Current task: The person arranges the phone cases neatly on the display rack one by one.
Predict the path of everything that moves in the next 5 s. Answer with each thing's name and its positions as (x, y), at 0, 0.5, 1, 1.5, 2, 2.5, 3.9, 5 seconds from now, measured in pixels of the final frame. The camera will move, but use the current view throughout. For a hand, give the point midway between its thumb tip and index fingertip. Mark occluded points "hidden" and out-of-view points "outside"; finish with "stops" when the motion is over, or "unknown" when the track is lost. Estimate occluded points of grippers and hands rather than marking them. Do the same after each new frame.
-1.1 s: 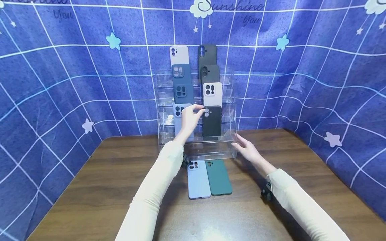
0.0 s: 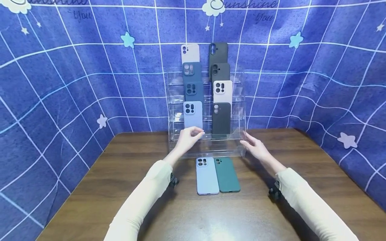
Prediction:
light blue phone case: (207, 175) (207, 175) (207, 175) (202, 180) (199, 181) (200, 183) (198, 180) (197, 163)
left hand: (200, 132) (197, 149) (198, 161) (195, 164) (189, 161) (192, 164) (189, 159) (186, 142)

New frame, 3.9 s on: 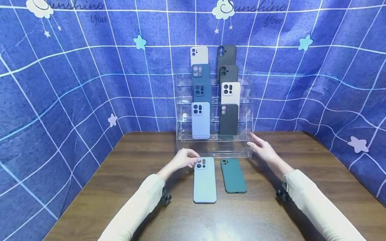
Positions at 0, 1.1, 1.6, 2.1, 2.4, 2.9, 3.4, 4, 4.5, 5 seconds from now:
light blue phone case: (204, 179) (203, 162) (200, 143) (198, 132) (198, 132) (201, 137) stops
left hand: (196, 159) (193, 142) (188, 125) (186, 115) (186, 116) (191, 120) (187, 122) (198, 135) (212, 148) (224, 159)

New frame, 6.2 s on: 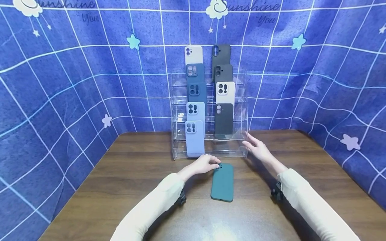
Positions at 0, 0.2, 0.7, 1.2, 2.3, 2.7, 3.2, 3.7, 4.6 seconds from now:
dark green phone case: (223, 182) (223, 183) (224, 186) (225, 186) (222, 162) (224, 144) (225, 130) (225, 137) (225, 138)
left hand: (216, 164) (216, 166) (214, 171) (214, 168) (212, 141) (214, 125) (215, 114) (217, 121) (208, 124)

